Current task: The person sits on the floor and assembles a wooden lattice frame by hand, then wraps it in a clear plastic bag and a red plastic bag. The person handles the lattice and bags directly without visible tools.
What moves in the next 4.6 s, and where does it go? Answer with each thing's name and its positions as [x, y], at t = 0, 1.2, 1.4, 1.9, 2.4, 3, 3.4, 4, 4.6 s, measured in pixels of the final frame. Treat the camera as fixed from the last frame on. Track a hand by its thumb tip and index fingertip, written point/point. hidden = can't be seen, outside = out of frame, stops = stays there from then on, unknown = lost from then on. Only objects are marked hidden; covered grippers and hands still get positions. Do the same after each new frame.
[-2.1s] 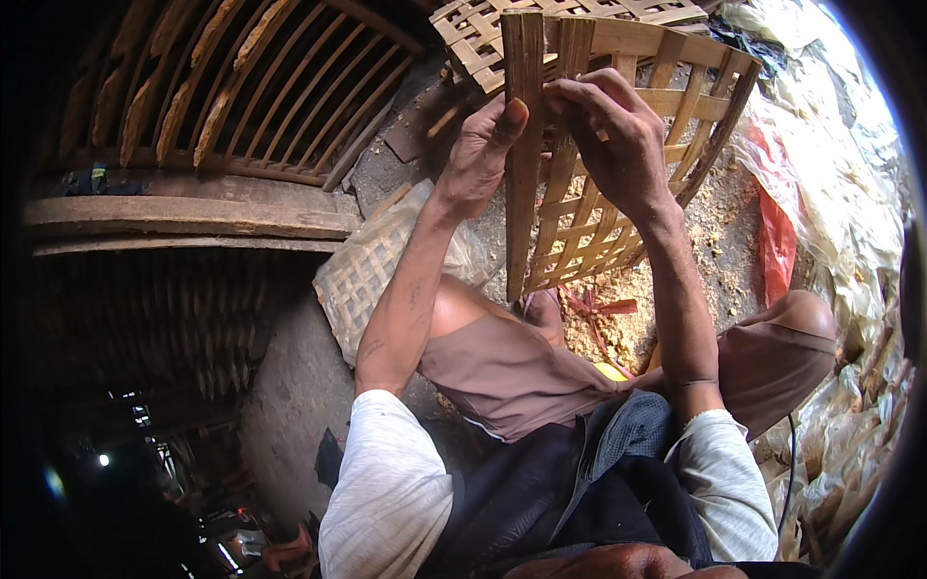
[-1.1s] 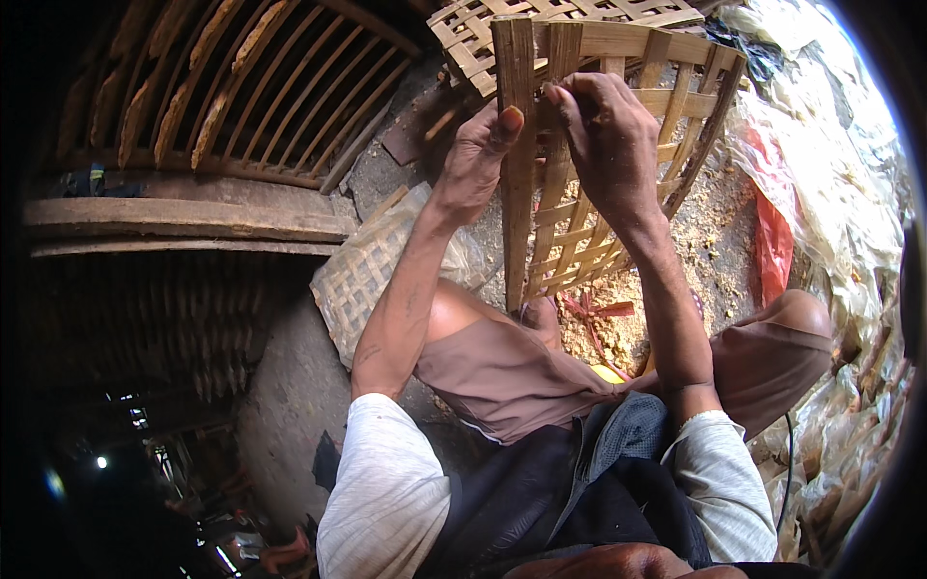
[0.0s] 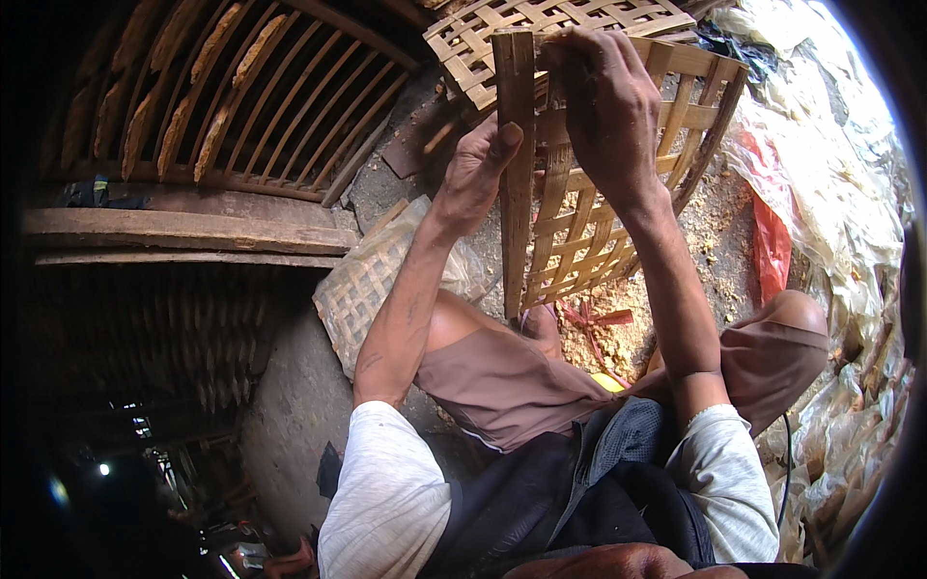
woven bamboo lattice panel: [601, 181] [570, 173] [567, 179] [566, 178] [570, 176] [569, 179] [570, 177] [559, 176] [567, 175]
left hand: [509, 127]/[544, 112] [464, 117]/[494, 110] [456, 116]/[482, 107] stops
right hand: [560, 63]/[552, 44] [716, 88]/[713, 80] [717, 140]/[725, 114] [652, 148]/[657, 123] [653, 145]/[660, 129] [652, 140]/[654, 134] [657, 142]/[662, 138] [645, 138]/[642, 119] [679, 128]/[675, 126]

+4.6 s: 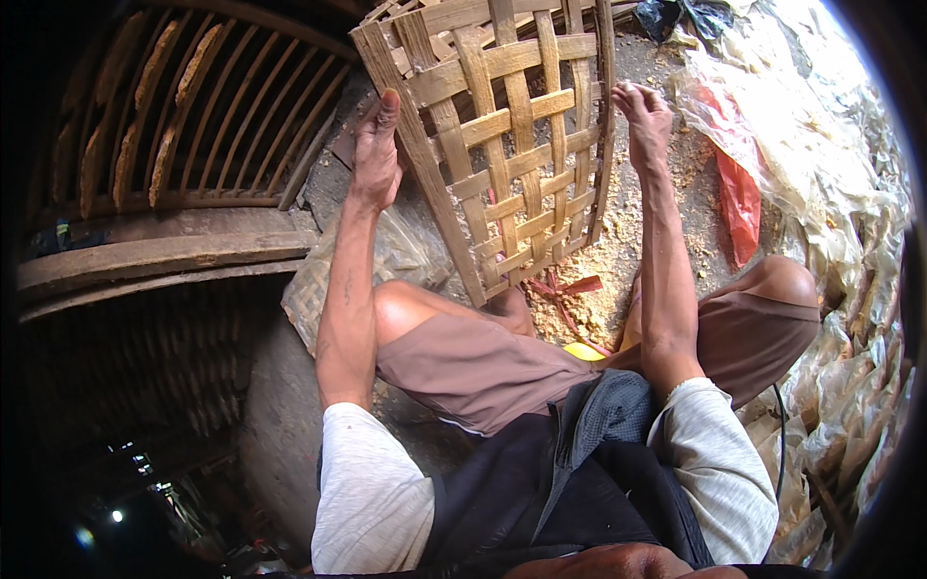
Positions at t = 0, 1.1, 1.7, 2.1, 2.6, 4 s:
right hand: [628, 86]/[623, 84] [595, 107]/[597, 102] [599, 121]/[593, 108] [592, 127]/[588, 115] [592, 134]/[588, 119] [588, 137]/[588, 132]

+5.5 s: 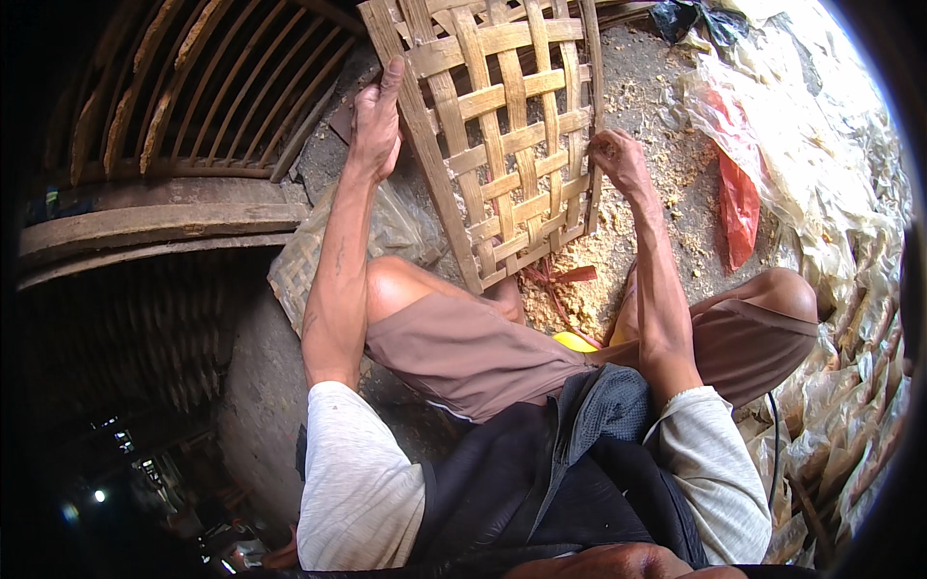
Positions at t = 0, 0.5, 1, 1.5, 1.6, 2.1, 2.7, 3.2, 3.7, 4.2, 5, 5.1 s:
left hand: [395, 63]/[427, 67] [394, 65]/[424, 69] [389, 66]/[421, 72] [393, 65]/[424, 71] [392, 67]/[420, 76] [393, 67]/[424, 69] [389, 71]/[409, 73] [389, 67]/[416, 75] [393, 66]/[417, 68] [389, 69]/[416, 72] [389, 79]/[397, 105] [391, 69]/[392, 107]
right hand: [594, 152]/[592, 145] [594, 151]/[597, 144] [602, 147]/[599, 137] [594, 155]/[594, 146] [591, 156]/[592, 146] [589, 156]/[590, 152] [629, 137]/[633, 129] [592, 138]/[599, 136] [596, 158]/[602, 134] [587, 159]/[594, 156] [590, 138]/[581, 152] [601, 129]/[595, 150]

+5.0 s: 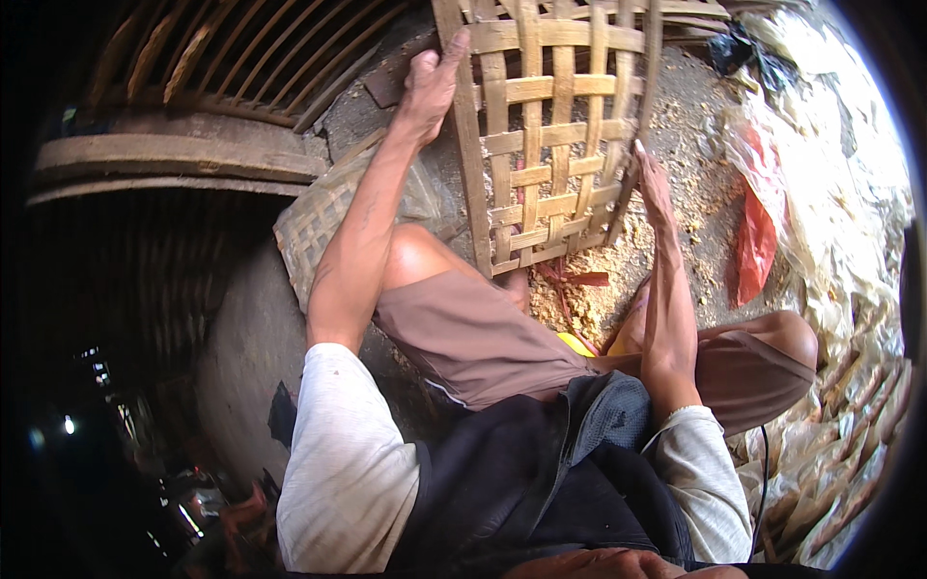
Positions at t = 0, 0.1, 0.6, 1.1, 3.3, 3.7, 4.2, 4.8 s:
woven bamboo lattice panel: [550, 124] [566, 125] [494, 72] [365, 167] [485, 124] [492, 118] [510, 115] [499, 116]
left hand: [461, 41]/[461, 69] [465, 31]/[455, 70] [374, 48]/[385, 33] [298, 204]/[283, 179] [406, 161]/[404, 115] [419, 156]/[423, 123] [432, 155]/[432, 111] [429, 151]/[438, 119]
right hand: [640, 149]/[626, 160] [653, 143]/[642, 161] [562, 120]/[573, 107] [470, 184]/[485, 172] [591, 132]/[591, 119] [596, 144]/[592, 131] [603, 138]/[602, 130] [594, 132]/[590, 137]

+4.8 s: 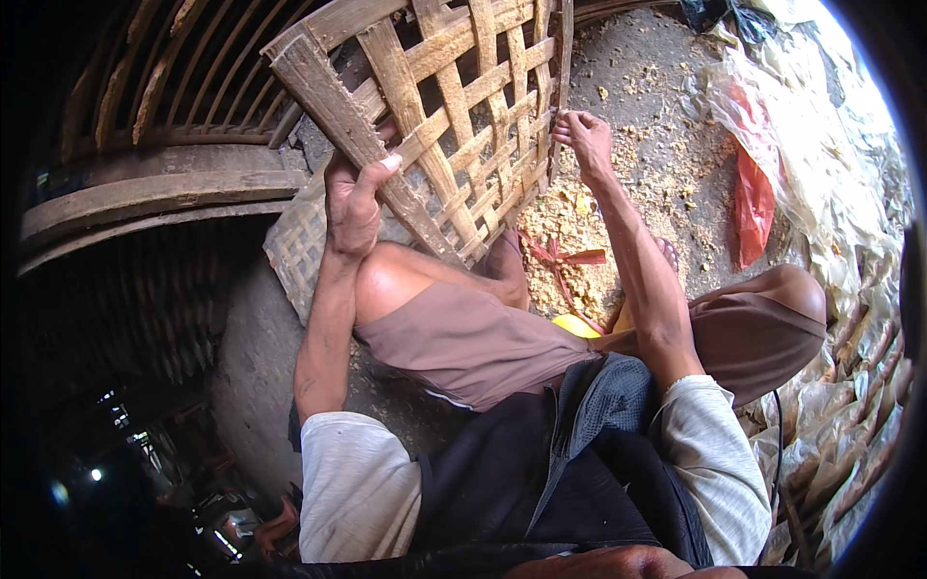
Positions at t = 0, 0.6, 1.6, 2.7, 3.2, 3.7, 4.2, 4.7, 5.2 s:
left hand: [387, 159]/[393, 124] [405, 163]/[412, 121] [405, 166]/[412, 122] [400, 165]/[403, 118] [401, 166]/[400, 116] [398, 161]/[399, 119] stops
right hand: [562, 108]/[559, 114] [562, 105]/[558, 110] [563, 109]/[563, 114] [560, 122]/[561, 109] [561, 121]/[565, 111] [560, 129]/[563, 120] [561, 136]/[563, 124] [559, 136]/[559, 125] [566, 156]/[568, 154]

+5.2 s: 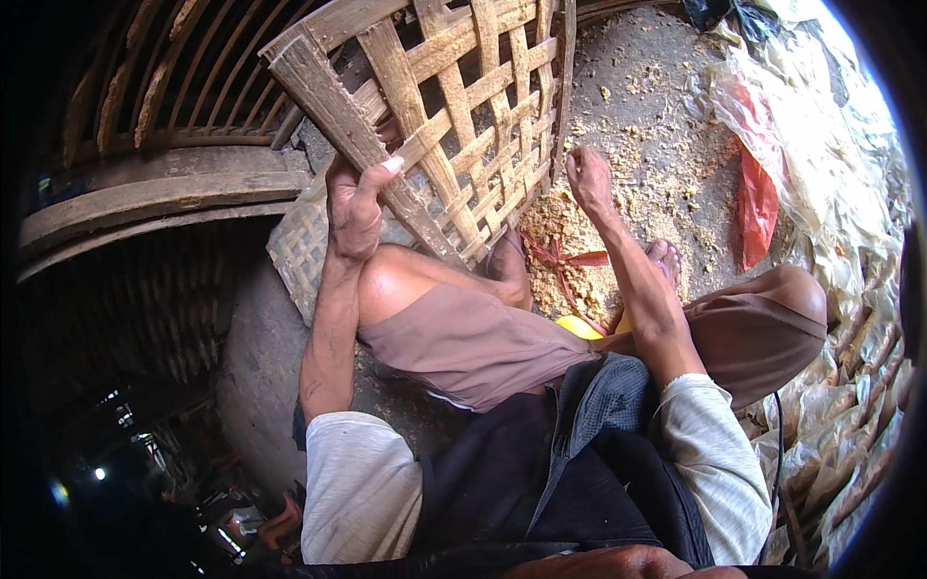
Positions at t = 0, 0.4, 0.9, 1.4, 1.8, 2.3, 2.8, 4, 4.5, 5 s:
right hand: [567, 157]/[570, 155] [555, 161]/[563, 170] [562, 159]/[565, 167] [556, 154]/[562, 160] [553, 154]/[563, 162] [577, 147]/[578, 154] [556, 154]/[563, 157] [556, 167]/[561, 169] [573, 161]/[574, 162] [572, 138]/[572, 135]

